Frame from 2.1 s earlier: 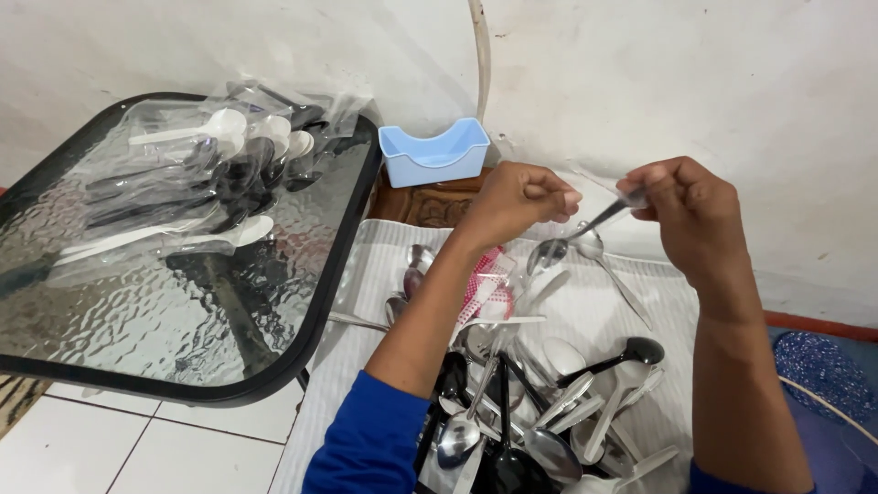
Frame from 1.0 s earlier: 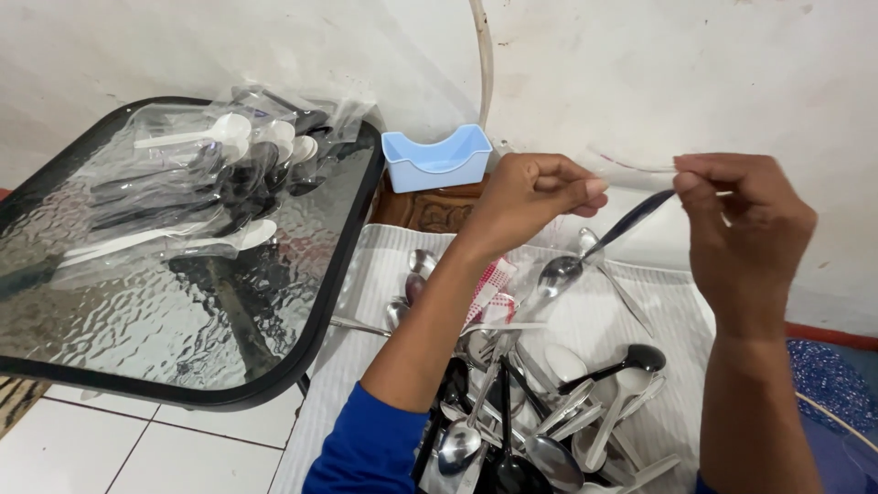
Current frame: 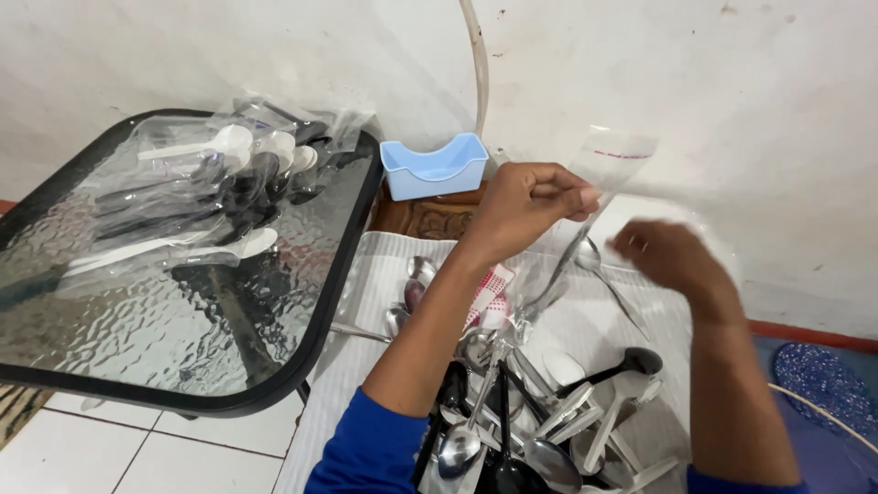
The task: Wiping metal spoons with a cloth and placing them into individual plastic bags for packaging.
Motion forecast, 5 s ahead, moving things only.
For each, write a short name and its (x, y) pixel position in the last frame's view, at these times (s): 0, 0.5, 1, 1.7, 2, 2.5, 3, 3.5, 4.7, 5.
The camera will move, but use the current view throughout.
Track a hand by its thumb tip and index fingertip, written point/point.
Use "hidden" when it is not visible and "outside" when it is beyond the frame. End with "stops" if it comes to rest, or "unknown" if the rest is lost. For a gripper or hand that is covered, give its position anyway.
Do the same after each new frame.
clear plastic bag: (576, 231) (573, 243) (577, 237) (564, 252) (557, 256) (557, 253) (558, 253) (558, 257) (566, 254) (570, 250)
metal spoon: (608, 287) (609, 285) (664, 163) (679, 181) (679, 182) (682, 180) (681, 180) (663, 195) (579, 240) (583, 238)
left hand: (595, 197)/(593, 196) (597, 201)/(602, 196) (600, 202)/(594, 203) (601, 203)/(591, 203) (598, 202)/(593, 202) (598, 182)/(595, 206) (599, 183)/(595, 210) (603, 200)/(598, 195) (601, 250)/(590, 193) (590, 252)/(580, 246)
right hand: (619, 241)/(619, 246) (610, 290)/(623, 290) (693, 184)/(686, 181) (734, 183)/(728, 189) (736, 178)/(722, 190) (738, 182)/(733, 191) (737, 183)/(731, 194) (699, 187)/(700, 194) (645, 199)/(638, 200) (644, 189)/(657, 189)

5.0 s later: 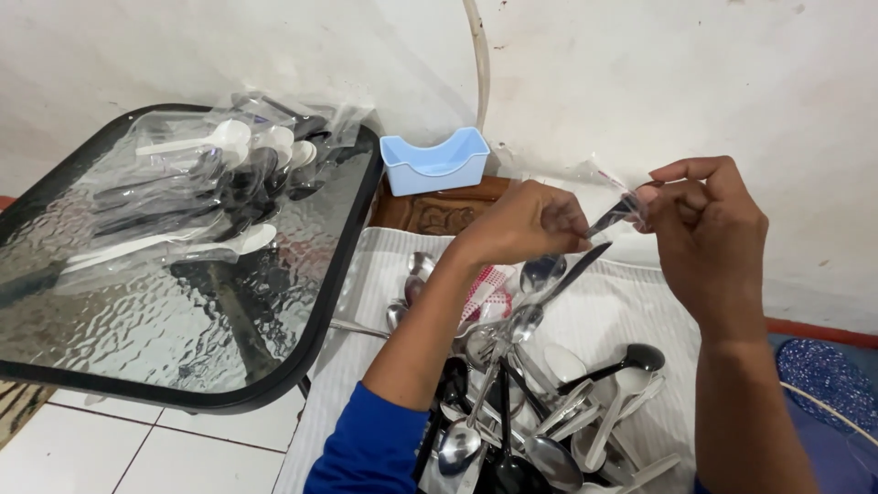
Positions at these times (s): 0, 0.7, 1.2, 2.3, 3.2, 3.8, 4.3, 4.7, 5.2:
clear plastic bag: (572, 247) (601, 213) (608, 212) (622, 187) (617, 189) (616, 179) (617, 174) (613, 178) (591, 227)
metal spoon: (557, 290) (583, 271) (588, 273) (608, 239) (608, 239) (599, 235) (599, 244) (602, 243) (597, 233)
metal spoon: (586, 236) (572, 231) (542, 256) (569, 232) (582, 231) (577, 231) (579, 238) (583, 238) (578, 227)
left hand: (592, 249)/(583, 242) (603, 215)/(592, 207) (610, 212)/(603, 202) (584, 196)/(577, 198) (579, 185)/(566, 184) (589, 182)/(583, 188) (575, 161)/(556, 158) (598, 183)/(594, 155) (592, 181)/(585, 174)
right hand: (648, 184)/(661, 185) (634, 200)/(638, 186) (647, 192)/(653, 194) (657, 181)/(652, 176) (652, 179)/(654, 175) (655, 179)/(655, 174) (661, 176)/(655, 162) (644, 189)/(652, 161) (629, 187)/(637, 170)

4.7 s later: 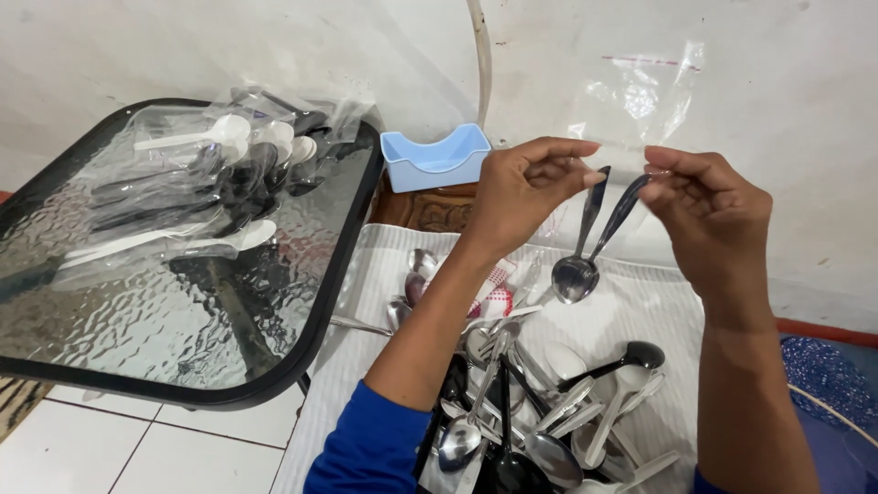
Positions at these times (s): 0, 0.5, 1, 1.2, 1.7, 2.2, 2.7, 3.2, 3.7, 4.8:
clear plastic bag: (615, 173) (593, 223) (586, 230) (585, 233) (573, 232) (472, 165) (190, 97) (149, 172) (158, 182) (159, 189)
metal spoon: (604, 239) (598, 229) (592, 240) (590, 247) (582, 248) (489, 169) (191, 106) (150, 180) (159, 190) hidden
metal spoon: (584, 233) (579, 223) (577, 230) (576, 235) (567, 236) (469, 165) (183, 90) (141, 161) (152, 173) hidden
left hand: (600, 178)/(596, 150) (594, 176)/(586, 169) (591, 174)/(582, 177) (592, 167)/(581, 155) (592, 201)/(588, 195) (455, 137)/(457, 135) (144, 120)/(139, 127) (82, 177)/(51, 181) (79, 210)/(44, 203) (235, 136)/(201, 125)
right hand: (646, 185)/(654, 156) (631, 183)/(639, 165) (632, 183)/(634, 179) (635, 183)/(640, 177) (631, 184)/(635, 172) (625, 188)/(636, 157) (627, 191)/(637, 159) (616, 200)/(631, 159) (607, 206)/(619, 166) (606, 208)/(618, 166)

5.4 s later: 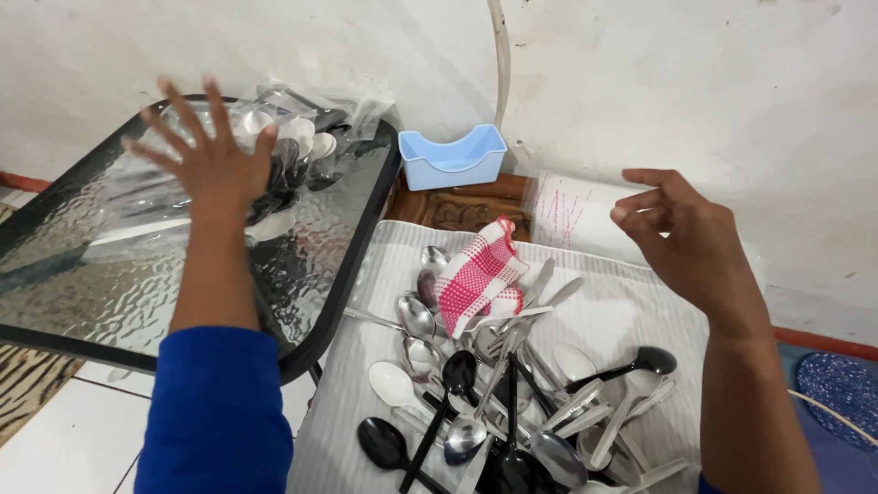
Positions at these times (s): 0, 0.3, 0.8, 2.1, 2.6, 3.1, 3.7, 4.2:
red and white checkered cloth: (480, 277) (480, 277) (496, 298) (490, 284) (489, 270) (508, 242) (506, 249) (506, 234)
metal spoon: hidden hidden hidden (527, 284) (547, 229) (548, 230) (531, 227) (537, 226)
left hand: (280, 120)/(209, 78) (406, 120)/(370, 58) (540, 276)/(524, 224) (525, 239)/(506, 234) (502, 215)/(498, 214) (500, 173)/(502, 176) (524, 192)/(519, 194) (520, 172)/(509, 167)
right hand: (623, 216)/(627, 183) (611, 221)/(610, 204) (621, 240)/(622, 227) (546, 296)/(543, 288) (573, 259)/(569, 259) (556, 269)/(552, 257) (542, 264)/(534, 248) (546, 263)/(538, 250)

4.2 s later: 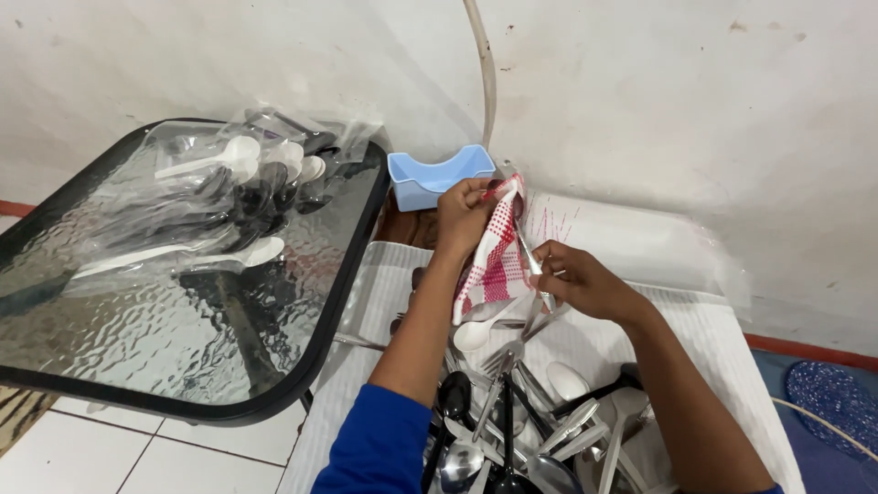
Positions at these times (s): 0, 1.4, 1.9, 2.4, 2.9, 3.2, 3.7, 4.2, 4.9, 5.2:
red and white checkered cloth: (494, 254) (535, 218) (549, 211) (549, 212) (535, 221) (539, 216) (529, 220) (519, 228) (513, 214) (521, 216)
left hand: (507, 191)/(496, 185) (515, 175)/(524, 182) (524, 182)/(523, 193) (534, 189)/(525, 187) (512, 170)/(511, 188) (527, 193)/(521, 187) (508, 167)/(508, 190) (532, 181)/(518, 188) (516, 191)/(495, 179) (518, 172)/(511, 186)
right hand: (535, 281)/(526, 268) (547, 258)/(539, 255) (540, 263)/(532, 256) (542, 262)/(534, 258) (538, 264)/(531, 263) (549, 259)/(541, 258) (556, 262)/(541, 257) (554, 257)/(543, 253) (547, 262)/(537, 261) (550, 256)/(541, 253)

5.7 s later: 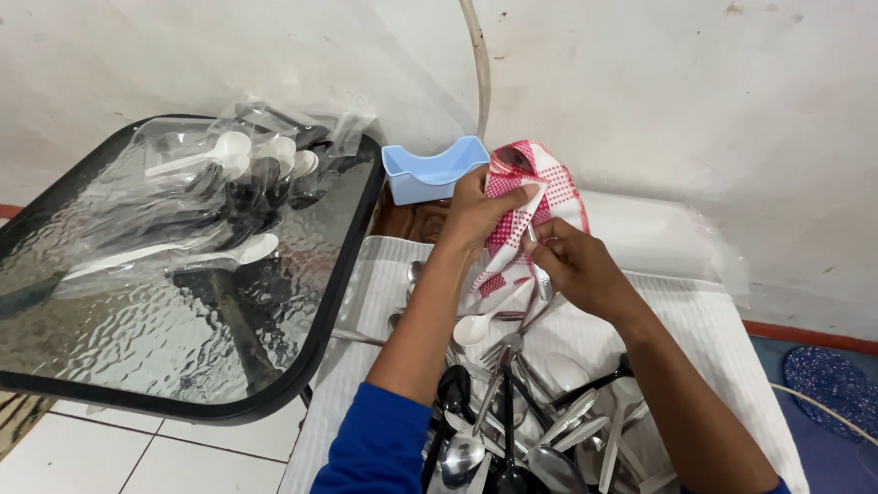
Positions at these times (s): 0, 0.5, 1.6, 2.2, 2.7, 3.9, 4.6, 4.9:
red and white checkered cloth: (528, 209) (519, 216) (526, 221) (525, 234) (547, 274) (546, 276) (546, 281) (538, 271)
metal spoon: (530, 226) (526, 239) (516, 205) (531, 166) (578, 195) (589, 212) (621, 193) (662, 188)
left hand: (545, 191)/(526, 177) (509, 163)/(502, 181) (527, 182)/(520, 187) (546, 197)/(536, 202) (565, 240)/(556, 242) (568, 243)/(556, 247) (564, 253)/(551, 256) (557, 238)/(532, 236)
right hand: (534, 250)/(534, 253) (529, 258)/(533, 277) (537, 292)/(530, 259) (533, 258)/(567, 237) (580, 198)/(589, 204) (572, 211)/(581, 228) (625, 191)/(622, 198) (665, 181)/(663, 193)

